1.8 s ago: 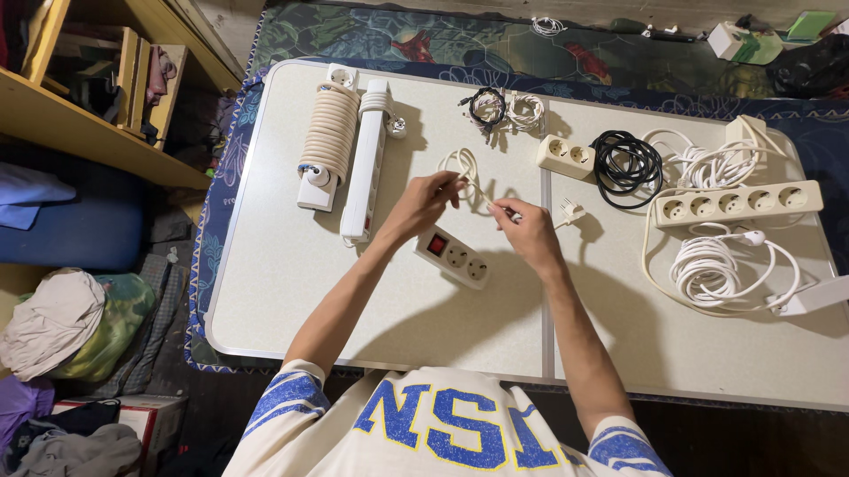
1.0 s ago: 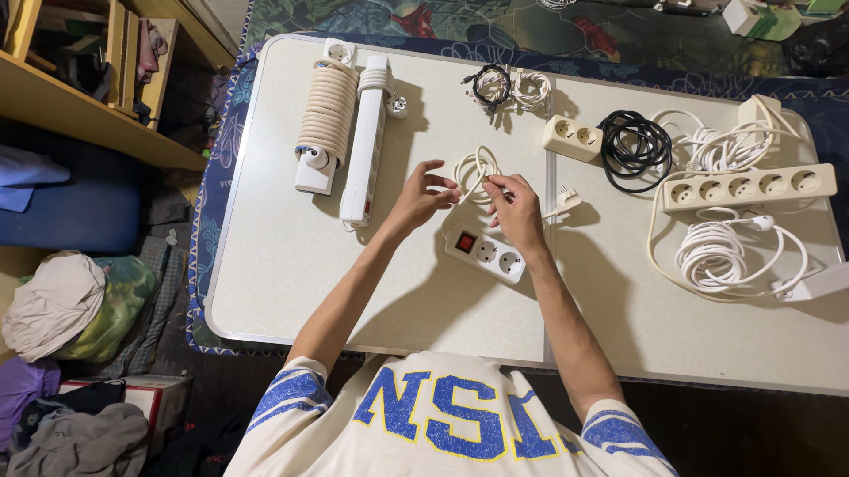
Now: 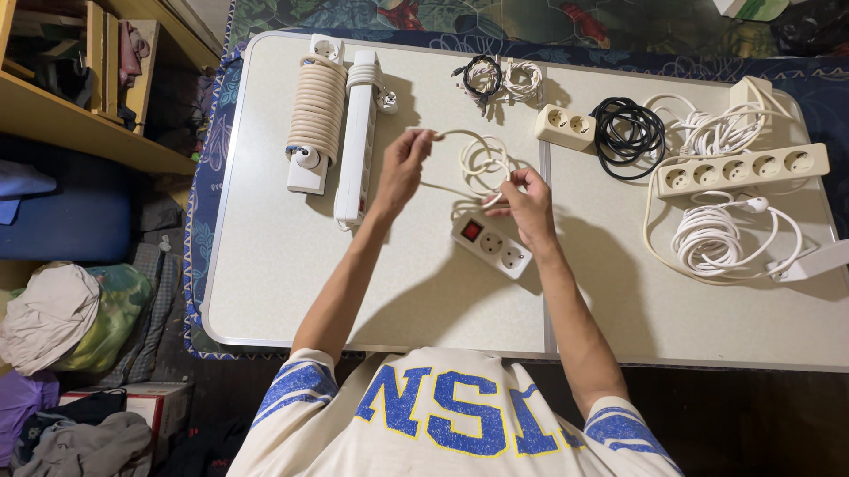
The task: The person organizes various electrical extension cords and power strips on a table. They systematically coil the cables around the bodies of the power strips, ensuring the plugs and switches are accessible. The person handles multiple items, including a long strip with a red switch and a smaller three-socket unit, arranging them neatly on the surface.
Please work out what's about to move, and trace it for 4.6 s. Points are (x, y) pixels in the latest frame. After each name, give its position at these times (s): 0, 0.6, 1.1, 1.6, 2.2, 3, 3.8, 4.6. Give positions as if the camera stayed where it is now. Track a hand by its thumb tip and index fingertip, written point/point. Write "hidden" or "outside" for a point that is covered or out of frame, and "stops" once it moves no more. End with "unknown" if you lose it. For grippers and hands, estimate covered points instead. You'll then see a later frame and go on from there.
white three-socket power strip with red switch and cord: (492, 245) (507, 264) (510, 262) (508, 263) (506, 264) (512, 273) stops
left hand: (428, 135)/(439, 138) (416, 116)/(428, 103) (427, 123)/(434, 102) (465, 197)/(455, 168) (447, 186)/(450, 187) (423, 119)/(439, 118) (434, 137)/(431, 132) (441, 146)/(448, 142)
right hand: (501, 182)/(503, 179) (463, 207)/(457, 183) (488, 168)/(476, 175) (507, 164)/(501, 163) (465, 193)/(469, 179) (469, 197)/(470, 182) (522, 185)/(521, 169) (542, 182)/(532, 175)

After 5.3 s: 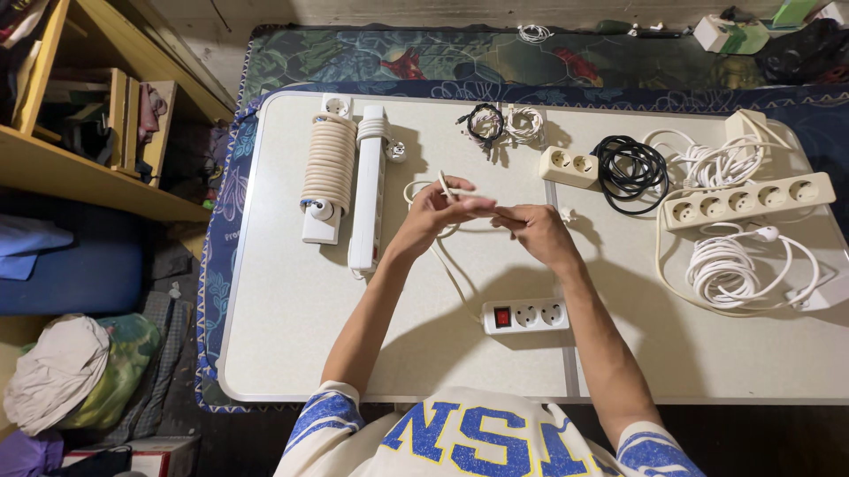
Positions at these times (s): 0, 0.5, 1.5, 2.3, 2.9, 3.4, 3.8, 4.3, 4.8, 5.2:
left hand: (468, 203)/(473, 189) (424, 174)/(435, 160) (458, 194)/(465, 179) (449, 180)/(472, 186) (432, 173)/(453, 170) (399, 164)/(418, 175) (378, 163)/(404, 174) (379, 162)/(411, 171) (368, 161)/(396, 169) (413, 169)/(430, 184)
right hand: (498, 222)/(493, 212) (494, 219)/(487, 205) (516, 243)/(519, 211) (483, 234)/(475, 232) (515, 206)/(514, 199) (505, 238)/(502, 230) (506, 255)/(507, 247) (494, 245)/(499, 206) (561, 229)/(563, 225) (561, 232)/(565, 227)

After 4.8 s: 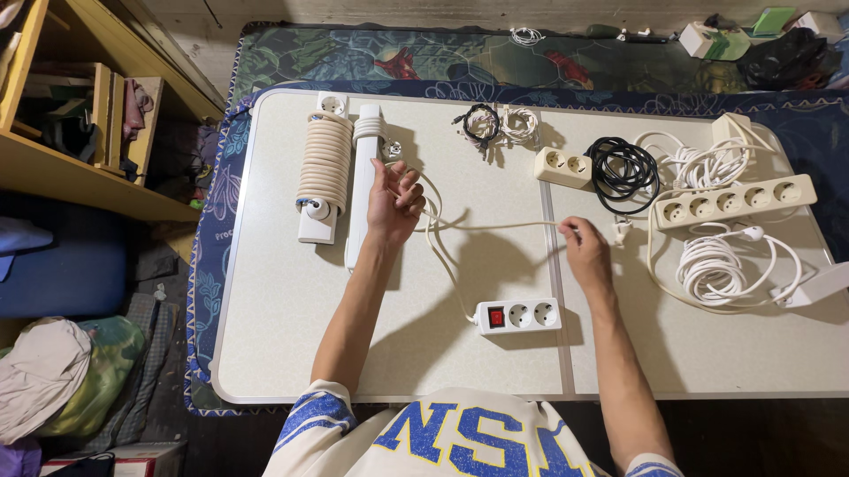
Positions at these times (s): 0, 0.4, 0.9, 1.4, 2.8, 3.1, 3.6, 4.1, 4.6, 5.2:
left hand: (373, 159)/(401, 168) (418, 168)/(435, 183) (439, 179)/(452, 165) (453, 187)/(461, 176) (465, 194)/(454, 187) (457, 185)/(420, 153) (460, 205)/(453, 201) (435, 196)/(430, 194) (481, 224)/(478, 228) (451, 203)/(452, 198)
right hand: (562, 228)/(564, 224) (562, 232)/(566, 226) (473, 229)/(464, 214) (503, 228)/(496, 219) (526, 200)/(522, 186) (520, 209)/(516, 194) (504, 215)/(501, 202) (560, 186)/(547, 179) (502, 231)/(497, 211) (551, 219)/(541, 210)

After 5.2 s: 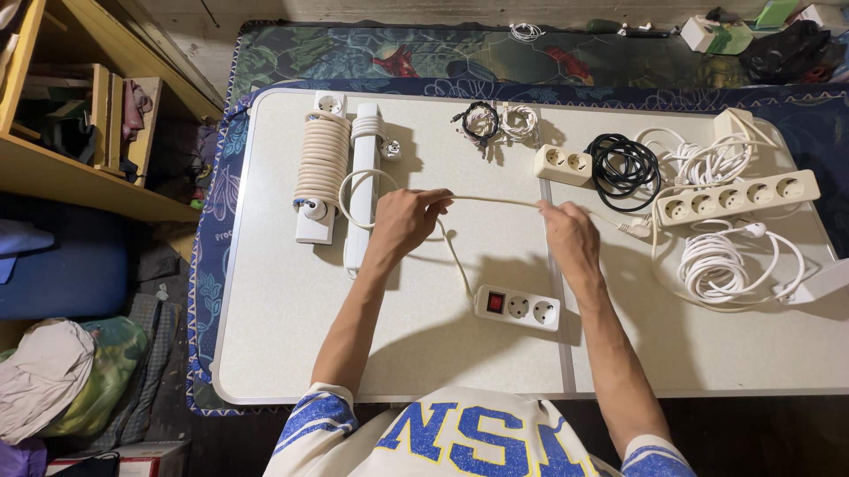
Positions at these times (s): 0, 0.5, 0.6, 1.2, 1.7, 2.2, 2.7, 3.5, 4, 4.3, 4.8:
white three-socket power strip with red switch and cord: (517, 307) (517, 303) (517, 303) (525, 301) (529, 295) (529, 298) (538, 292) (546, 295) (539, 294) stops
left hand: (448, 200)/(450, 195) (451, 209)/(450, 212) (452, 210)/(450, 213) (452, 220)/(446, 223) (505, 223)/(502, 207) (521, 217)/(526, 207) (520, 185)/(524, 177) (544, 215)/(545, 212) (511, 218)/(508, 216) (484, 222)/(470, 230) (502, 237)/(494, 229)
right hand: (550, 215)/(540, 206) (542, 235)/(537, 209) (573, 222)/(568, 192) (571, 211)/(559, 188) (560, 211)/(554, 202) (616, 211)/(618, 195) (619, 216)/(620, 203) (595, 214)/(602, 191) (587, 205)/(583, 200) (620, 196)/(623, 188) (506, 239)/(504, 221)

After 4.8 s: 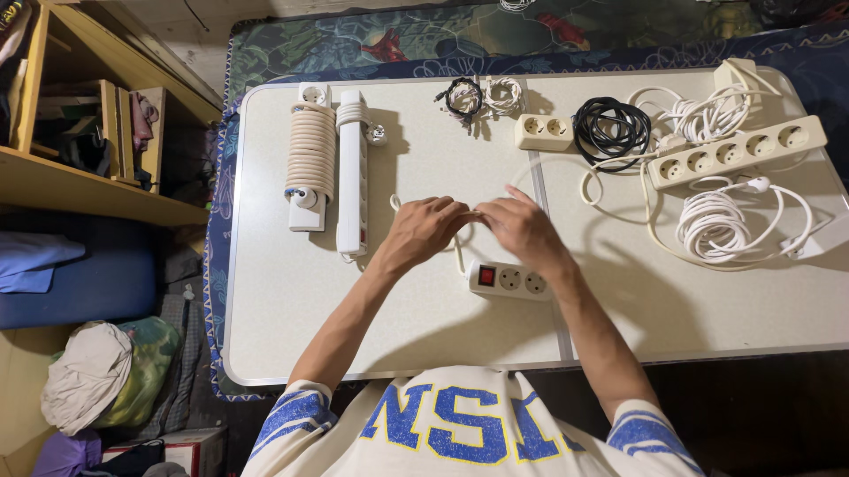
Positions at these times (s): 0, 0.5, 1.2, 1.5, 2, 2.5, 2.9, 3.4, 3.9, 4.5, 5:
white three-socket power strip with red switch and cord: (509, 281) (511, 281) (506, 281) (505, 280) (495, 268) (401, 221) (407, 222) (420, 232) (425, 234) (427, 220) (435, 211)
left hand: (468, 222)/(462, 214) (405, 175)/(409, 183) (430, 208)/(443, 197) (416, 179)/(424, 173) (390, 159)/(399, 158) (414, 180)/(426, 171) (437, 211)/(448, 192) (436, 199)/(441, 188) (422, 200)/(432, 194) (444, 203)/(458, 194) (440, 184)/(448, 167)
right hand: (477, 223)/(472, 206) (530, 187)/(531, 159) (498, 167)/(492, 157) (500, 166)/(497, 155) (508, 156)/(505, 146) (465, 183)/(479, 136) (452, 200)/(448, 191) (464, 193)/(459, 182) (499, 153)/(498, 138) (484, 177)/(477, 160) (492, 174)/(488, 157)

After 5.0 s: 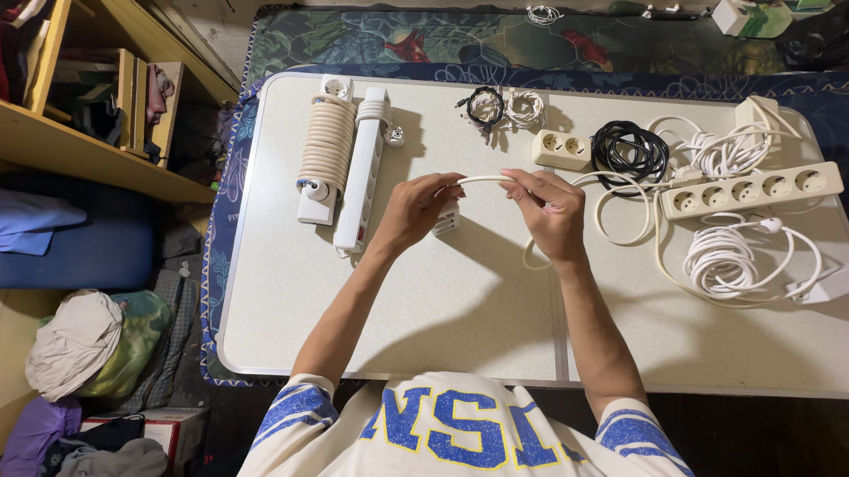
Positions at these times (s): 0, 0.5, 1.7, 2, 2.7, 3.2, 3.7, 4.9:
white three-socket power strip with red switch and cord: (446, 219) (448, 212) (451, 206) (449, 215) (416, 239) (407, 250) (411, 238) (383, 213)
left hand: (453, 191)/(463, 175) (456, 186)/(463, 172) (459, 204)/(452, 166) (438, 195)/(461, 169) (446, 239)/(439, 213) (433, 225)/(430, 222) (440, 241)/(433, 197) (349, 176)/(345, 161)
right hand: (506, 187)/(504, 170) (517, 195)/(517, 187) (505, 212)/(502, 199) (508, 202)/(505, 188) (456, 216)/(458, 206) (456, 227)/(455, 216) (462, 208)/(460, 197) (403, 256)/(414, 201)

